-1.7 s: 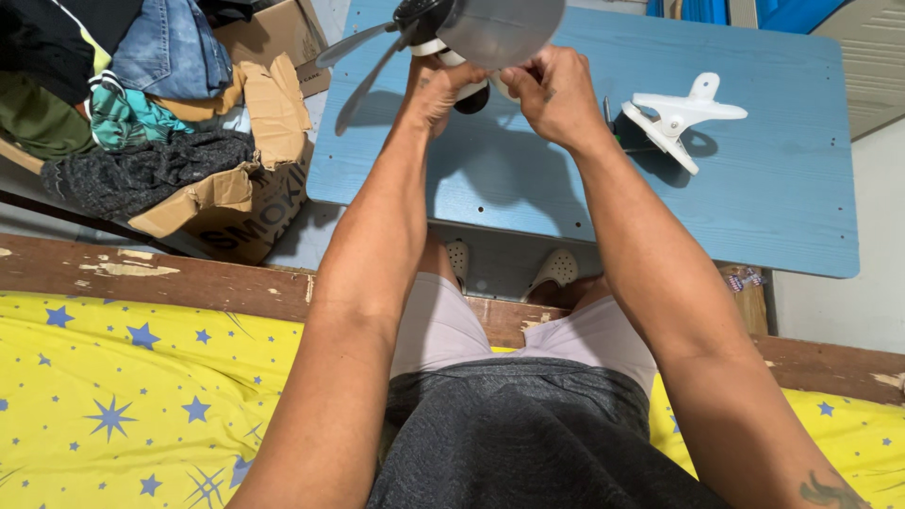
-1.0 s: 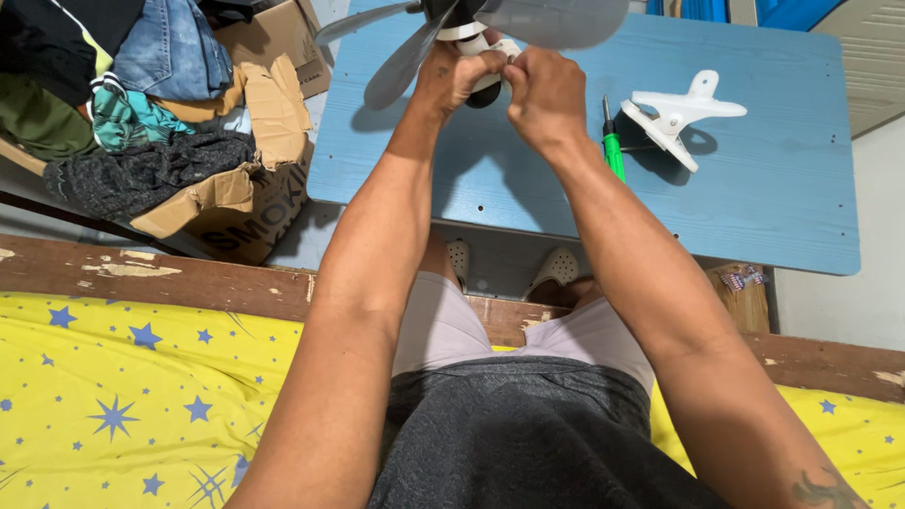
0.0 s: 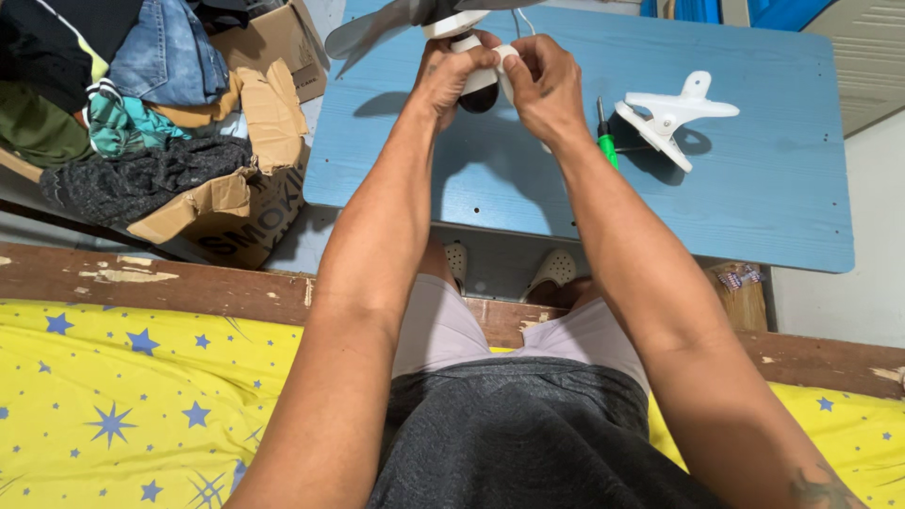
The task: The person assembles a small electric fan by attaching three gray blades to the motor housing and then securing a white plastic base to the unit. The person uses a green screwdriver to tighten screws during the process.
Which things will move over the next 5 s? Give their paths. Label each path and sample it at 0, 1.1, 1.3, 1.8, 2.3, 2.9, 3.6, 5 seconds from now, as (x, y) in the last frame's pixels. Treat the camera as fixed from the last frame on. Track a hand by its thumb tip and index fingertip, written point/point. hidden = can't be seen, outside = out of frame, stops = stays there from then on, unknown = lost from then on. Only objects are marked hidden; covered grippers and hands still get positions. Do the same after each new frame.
small fan motor with gray blades: (461, 31) (452, 32) (455, 36) (449, 43) (456, 49) (461, 61) (460, 46) (447, 35)
white plastic fan support arm: (518, 93) (506, 88) (504, 81) (516, 103) (516, 77) (526, 95) (508, 95) (506, 77)
left hand: (492, 60)/(493, 48) (492, 66)/(482, 47) (496, 68)/(482, 46) (489, 70)/(481, 49) (491, 71)/(488, 48) (485, 73)/(486, 84) (498, 55)/(493, 73) (482, 58)/(468, 50)
right hand: (508, 58)/(512, 57) (510, 70)/(516, 50) (507, 65)/(512, 59) (500, 65)/(519, 50) (505, 71)/(509, 73) (493, 94)/(512, 78) (493, 97)/(504, 74) (513, 75)/(510, 62)

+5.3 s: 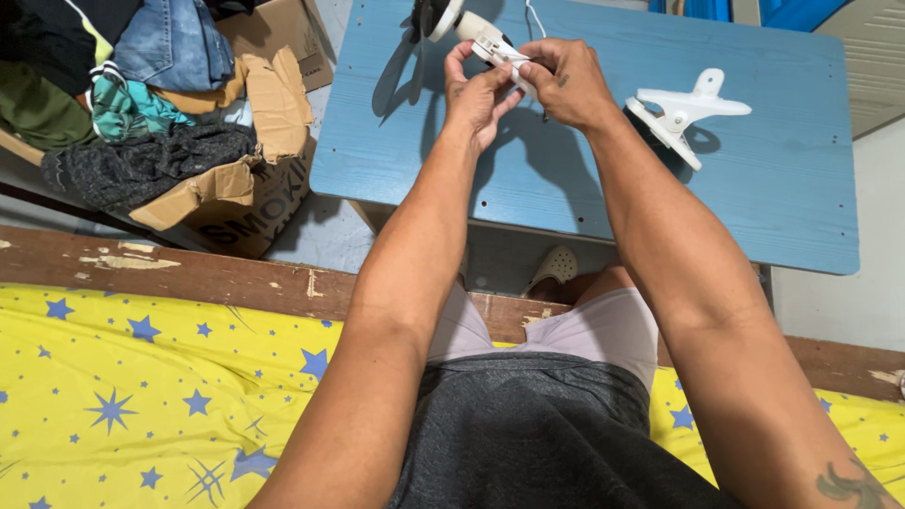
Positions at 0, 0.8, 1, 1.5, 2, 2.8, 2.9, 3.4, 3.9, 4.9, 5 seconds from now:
small fan motor with gray blades: (457, 21) (456, 20) (457, 19) (457, 21) (458, 23) (456, 30) (455, 35) (445, 30) (439, 27) (422, 6) (423, 6)
white plastic fan support arm: (516, 68) (518, 73) (517, 75) (516, 72) (513, 64) (511, 72) (511, 74) (513, 72) (510, 81) (508, 49) (510, 50)
left hand: (507, 68)/(476, 45) (504, 64)/(473, 40) (504, 65)/(474, 42) (505, 66)/(475, 43) (505, 66)/(478, 44) (495, 25)/(498, 49) (496, 27)/(496, 49) (489, 21)/(487, 47) (487, 22)/(483, 51) (464, 1)/(447, 22) (466, 1)/(452, 19)
right hand: (526, 66)/(522, 53) (518, 59)/(519, 55) (521, 58)/(520, 55) (524, 65)/(525, 60) (521, 72)/(530, 64) (521, 90)/(527, 83) (524, 90)/(529, 84) (535, 87)/(528, 74) (531, 83)/(534, 74) (543, 80)/(549, 45) (545, 78)/(549, 47)

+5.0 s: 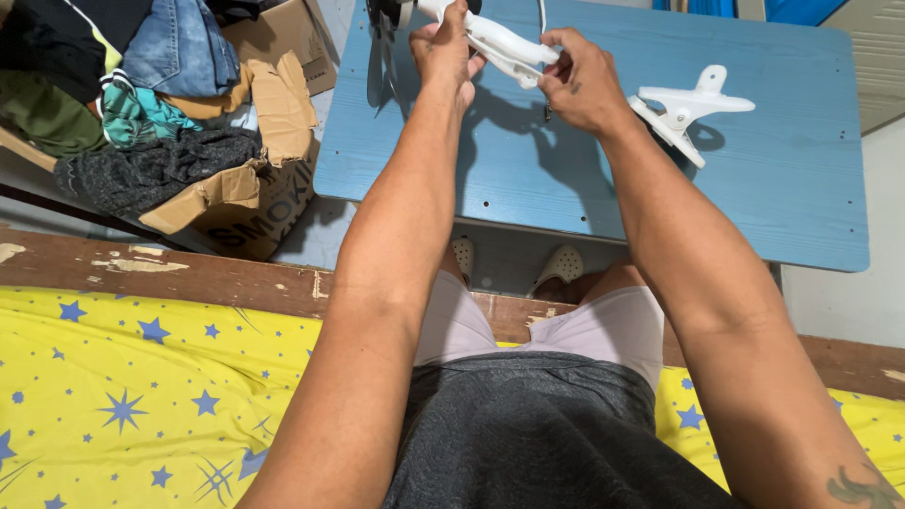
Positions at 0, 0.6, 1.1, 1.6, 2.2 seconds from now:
small fan motor with gray blades: (419, 7) (420, 3) (425, 2) (435, 3) (438, 2)
left hand: (461, 1)/(448, 20) (464, 9)/(468, 16) (459, 8)/(466, 15) outside/(476, 14) (473, 5)/(478, 22)
right hand: (541, 76)/(545, 45) (516, 76)/(526, 66) (503, 81)/(523, 63) (510, 75)/(530, 56) (518, 74)/(530, 57)

